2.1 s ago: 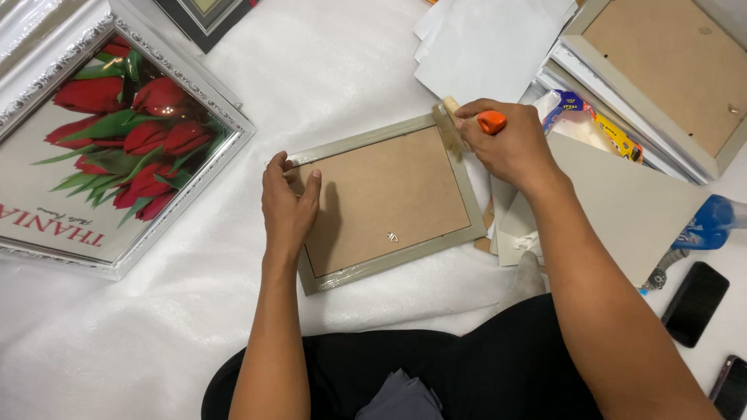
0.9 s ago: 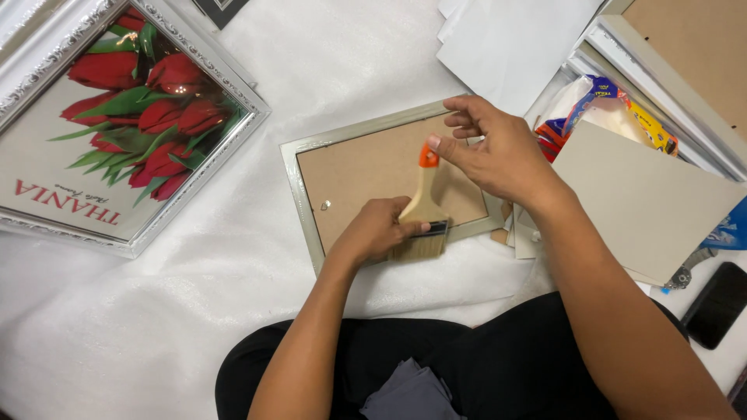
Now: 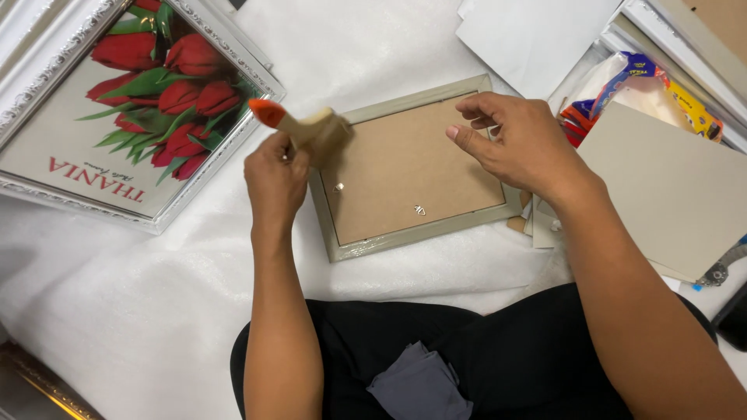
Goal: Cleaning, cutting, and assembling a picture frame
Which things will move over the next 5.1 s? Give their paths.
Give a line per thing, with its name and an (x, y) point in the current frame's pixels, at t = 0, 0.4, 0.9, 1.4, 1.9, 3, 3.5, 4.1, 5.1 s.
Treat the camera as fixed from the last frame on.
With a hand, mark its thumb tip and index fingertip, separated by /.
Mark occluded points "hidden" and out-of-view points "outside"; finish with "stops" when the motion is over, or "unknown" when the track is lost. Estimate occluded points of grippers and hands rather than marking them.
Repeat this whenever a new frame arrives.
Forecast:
wooden paintbrush with orange tip: (306, 128) (319, 188) (331, 184) (270, 114) (422, 191) (435, 165) (437, 201) (461, 181) (413, 155)
left hand: (306, 153)/(301, 158) (318, 207)/(313, 201) (334, 209)/(327, 205) (279, 123)/(269, 117) (411, 218)/(410, 206) (346, 155)/(328, 137) (344, 154)/(326, 136) (338, 151)/(319, 132) (404, 202)/(385, 122)
right hand: (456, 132)/(463, 109) (457, 131)/(464, 112) (459, 132)/(464, 112) (457, 133)/(465, 112) (430, 192)/(423, 185) (442, 170)/(456, 166) (443, 210)/(439, 197) (464, 184)/(478, 174) (437, 147)/(428, 143)

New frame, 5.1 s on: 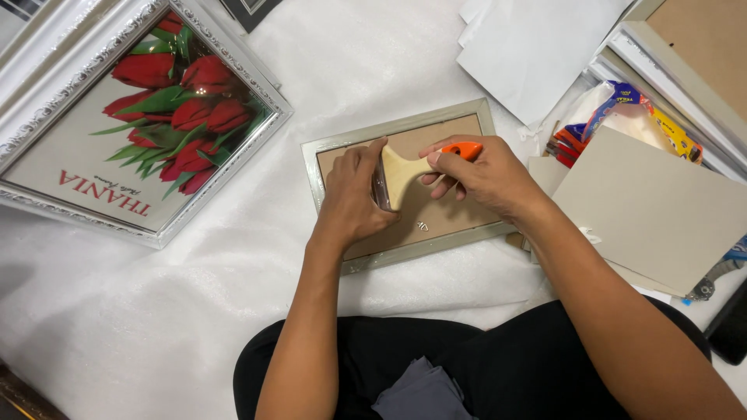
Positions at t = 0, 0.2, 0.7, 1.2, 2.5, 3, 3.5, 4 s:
wooden paintbrush with orange tip: (411, 169) (394, 162) (344, 152) (397, 172) (549, 168) (515, 107) (374, 215) (330, 233)
left hand: (402, 215)/(384, 137) (380, 205)/(359, 129) (342, 197)/(306, 135) (378, 202)/(364, 128) (344, 158)/(295, 134) stops
right hand: (436, 162)/(426, 158) (453, 135)/(436, 138) (469, 121)/(446, 127) (435, 151)/(429, 142) (493, 150)/(498, 156) (501, 108)/(513, 87) (432, 139)/(439, 138) (404, 164)/(405, 162)

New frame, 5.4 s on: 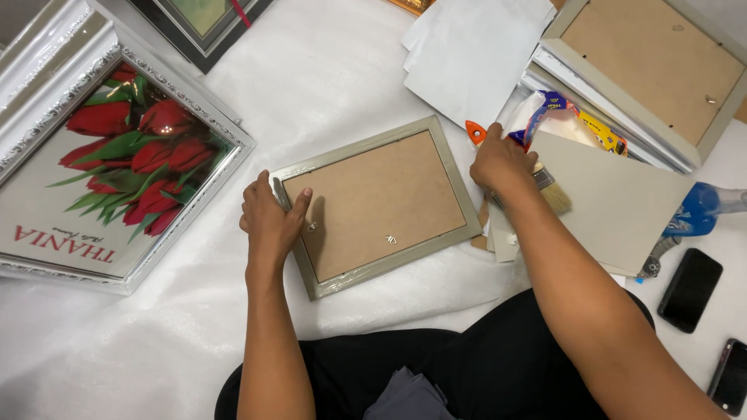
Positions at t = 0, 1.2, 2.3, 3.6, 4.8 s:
wooden paintbrush with orange tip: (531, 173) (470, 219) stops
white picture frame with brown backing: (376, 205) (370, 206) (392, 195) (387, 158) (360, 143)
left hand: (307, 190)/(265, 173) (292, 234)/(275, 237) (268, 205)/(277, 223) (257, 185)/(265, 206) (273, 169)/(323, 165)
right hand: (487, 163)/(499, 137) (451, 183)/(457, 179) (489, 140)/(464, 122) (442, 146)/(462, 91) (424, 155)/(435, 155)

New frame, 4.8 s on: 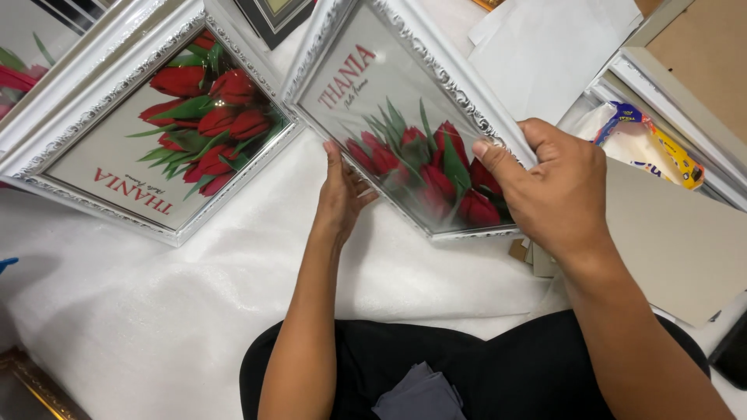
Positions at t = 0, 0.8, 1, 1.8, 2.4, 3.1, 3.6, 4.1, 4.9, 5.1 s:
white picture frame with brown backing: (414, 128) (402, 201) (407, 215) (434, 232) (406, 172) (285, 158) (265, 149) (229, 145) (184, 156) (184, 156)
left hand: (328, 146)/(371, 148) (359, 157)/(374, 170) (377, 162)/(393, 185) (334, 147)/(369, 176) (338, 186)/(318, 187) (359, 189)/(307, 163) (361, 184)/(308, 173) (368, 197)/(329, 179) (358, 209)/(328, 180) (359, 203)/(326, 179)
right hand: (482, 145)/(493, 146) (433, 195)/(420, 165) (432, 193)/(422, 173) (471, 184)/(454, 184) (395, 140)/(379, 132) (209, 176)/(201, 168) (200, 167)/(182, 144) (155, 138)/(114, 90) (332, 254)/(312, 204) (444, 242)/(448, 200)

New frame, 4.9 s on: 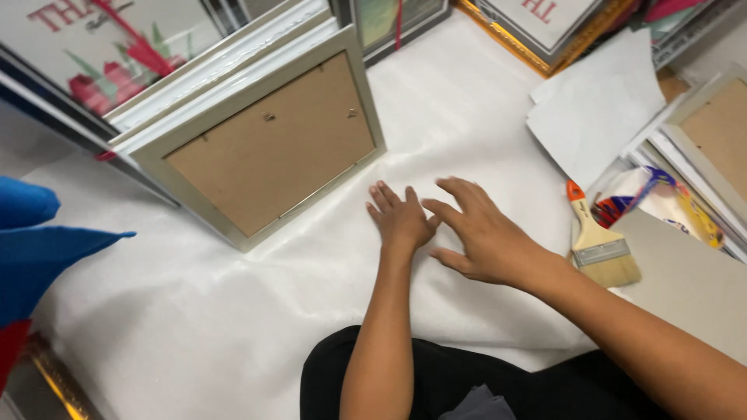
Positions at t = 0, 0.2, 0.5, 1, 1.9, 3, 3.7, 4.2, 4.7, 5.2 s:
white picture frame with brown backing: (718, 140) (718, 140) (718, 140) (718, 140) outside outside outside outside (633, 134) (478, 175)
left hand: (437, 220)/(407, 189) (441, 214)/(406, 188) (439, 217)/(405, 187) (481, 223)/(458, 197) (651, 139)/(623, 141) (652, 133)/(618, 138) (709, 134)/(680, 140) (694, 135)/(688, 134) (441, 122)/(425, 140) (338, 224)/(331, 201)
right hand: (436, 254)/(426, 205) (531, 261)/(535, 223) (509, 241)/(511, 211) (562, 180)/(604, 164) (724, 179)/(711, 186) outside/(711, 192) outside/(709, 183) outside/(707, 187) (714, 208)/(687, 181) (563, 196)/(558, 182)

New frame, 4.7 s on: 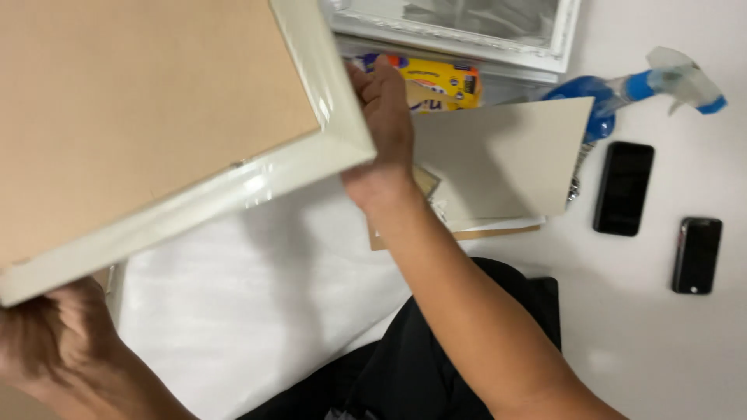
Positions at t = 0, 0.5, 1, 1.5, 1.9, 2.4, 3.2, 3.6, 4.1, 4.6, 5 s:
white picture frame with brown backing: (152, 117) (126, 253) (221, 260) (233, 271) (241, 264) (245, 254) (241, 246) (243, 255) stops
left hand: outside (95, 375)/(76, 353) (168, 358)/(173, 378) (189, 350)/(179, 379) (198, 344)/(187, 369) (210, 326)/(193, 337) (199, 329)/(183, 339) (181, 335)/(128, 351) (226, 356)/(142, 343) (217, 350)/(138, 342) (215, 350)/(135, 345)
right hand: (388, 68)/(329, 65) (239, 186)/(233, 163) (297, 187)/(304, 166) (313, 219)/(324, 195) (315, 205)/(318, 185) (304, 204)/(312, 186) (302, 201)/(308, 174) (272, 225)/(267, 188) (333, 158)/(340, 140) (357, 121)/(360, 108) (353, 129)/(354, 115)

